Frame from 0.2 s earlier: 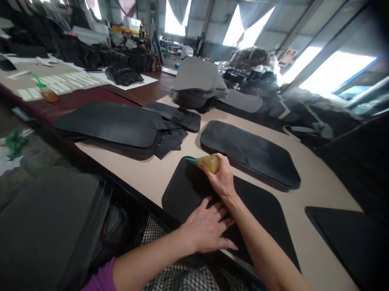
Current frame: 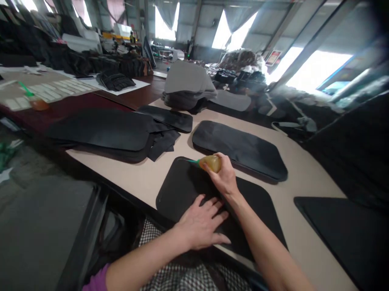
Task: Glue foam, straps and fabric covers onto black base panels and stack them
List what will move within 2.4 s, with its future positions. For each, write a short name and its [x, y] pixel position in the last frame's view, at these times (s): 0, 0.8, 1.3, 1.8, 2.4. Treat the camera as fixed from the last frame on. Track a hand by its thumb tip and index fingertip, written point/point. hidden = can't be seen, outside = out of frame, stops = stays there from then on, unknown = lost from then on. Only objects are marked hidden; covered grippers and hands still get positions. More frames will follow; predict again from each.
amber glue bottle with green nozzle: [210, 164] [311, 207] [366, 280] outside [214, 225]
left hand: [233, 241]/[230, 212] [231, 241]/[235, 217] [230, 240]/[233, 217] [223, 218]/[225, 205] [185, 185]/[186, 189]
right hand: [205, 164]/[213, 156] [308, 205]/[323, 201] [373, 278]/[382, 269] outside/[345, 290] [211, 226]/[217, 212]

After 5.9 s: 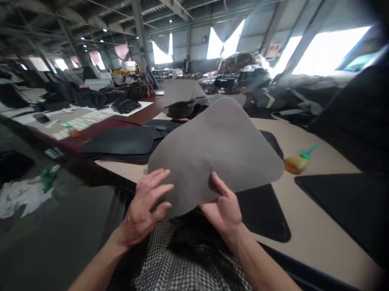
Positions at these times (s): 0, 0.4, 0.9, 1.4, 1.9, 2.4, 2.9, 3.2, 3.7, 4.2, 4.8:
gray foam sheet: [213, 155] [253, 154] [230, 171] [223, 184] [221, 185] [221, 188] [222, 190] [220, 190] [225, 193] [216, 190] [211, 189]
left hand: [167, 202]/[171, 187] [178, 174]/[189, 177] [183, 169]/[177, 160] [183, 177]/[178, 167] [183, 177]/[179, 167] [177, 175]/[177, 167] [174, 179]/[173, 168] [174, 179]/[173, 166] [225, 192]/[224, 174] [198, 183]/[201, 169] [197, 180]/[199, 170]
right hand: [213, 172]/[202, 169] [261, 159]/[246, 152] [294, 195]/[295, 187] [276, 210]/[285, 201] [272, 212]/[282, 203] [270, 218]/[259, 208] [270, 218]/[259, 211] [271, 218]/[256, 207] [276, 221]/[252, 205] [285, 219]/[267, 208] [230, 204]/[237, 191]

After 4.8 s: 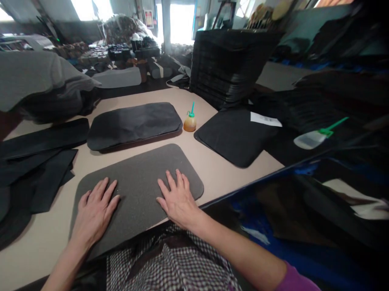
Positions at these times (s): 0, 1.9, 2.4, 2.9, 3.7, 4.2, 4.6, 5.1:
amber glue bottle with green nozzle: [190, 124] hidden hidden hidden [129, 187] [132, 192] [126, 189] [126, 175]
left hand: [116, 198]/[116, 182] [120, 196]/[119, 181] [111, 203]/[109, 184] [127, 223]/[119, 195] [131, 226]/[124, 201] [133, 223]/[128, 202] [132, 224]/[124, 202] [130, 225]/[123, 201]

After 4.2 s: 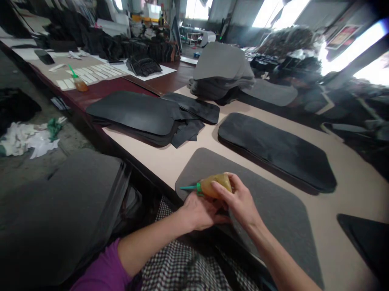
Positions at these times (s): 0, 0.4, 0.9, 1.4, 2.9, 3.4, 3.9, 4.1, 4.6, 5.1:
amber glue bottle with green nozzle: [215, 187] [215, 181] [222, 170] [225, 157] [370, 228] outside outside [324, 283] [231, 211] [310, 275]
left hand: [232, 221]/[228, 198] [234, 222]/[226, 195] [235, 223]/[231, 196] [241, 206]/[236, 182] [232, 202]/[236, 184] [230, 201]/[234, 184] [230, 191]/[233, 182] [215, 189]/[222, 180] [204, 188]/[209, 182] [204, 188]/[209, 183]
right hand: [213, 183]/[218, 178] [211, 179]/[218, 170] [220, 169]/[226, 163] [224, 153]/[229, 149] [384, 224]/outside outside outside [351, 290]/[330, 267] [235, 213]/[240, 203] [326, 276]/[321, 263]

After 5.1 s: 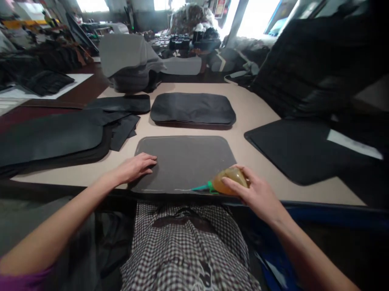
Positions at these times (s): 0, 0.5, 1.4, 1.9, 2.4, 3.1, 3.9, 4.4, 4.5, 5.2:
amber glue bottle with green nozzle: [229, 182] [286, 186] [309, 139] [273, 126] [251, 117] stops
black fabric cover with printed lettering: [301, 150] [301, 150] [301, 150] [301, 150] [301, 150] [302, 148] [256, 183] [241, 173] [230, 170] [184, 165]
left hand: [152, 171]/[157, 164] [152, 171]/[157, 164] [150, 168]/[156, 163] [149, 168]/[153, 164] [133, 151]/[136, 150] [211, 160]/[209, 158] [257, 172]/[246, 161] [216, 151]/[212, 148] [195, 150]/[189, 146] [138, 159]/[133, 157]
right hand: [224, 177]/[228, 170] [290, 178]/[288, 176] [319, 136]/[317, 133] unknown

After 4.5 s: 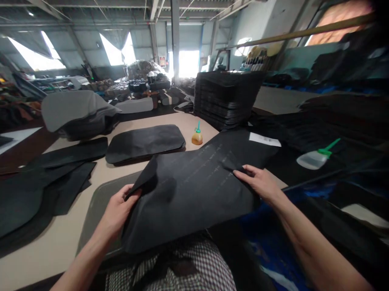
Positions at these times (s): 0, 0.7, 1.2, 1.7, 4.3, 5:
black fabric cover with printed lettering: [188, 194] [142, 204] [142, 204] [142, 202] [143, 210] [148, 200]
left hand: [142, 190]/[142, 185] [89, 217]/[83, 216] [90, 212]/[82, 213] [90, 214]/[83, 214] [89, 215]/[84, 207] [119, 208]/[121, 190]
right hand: [234, 171]/[234, 172] [188, 184]/[195, 187] stops

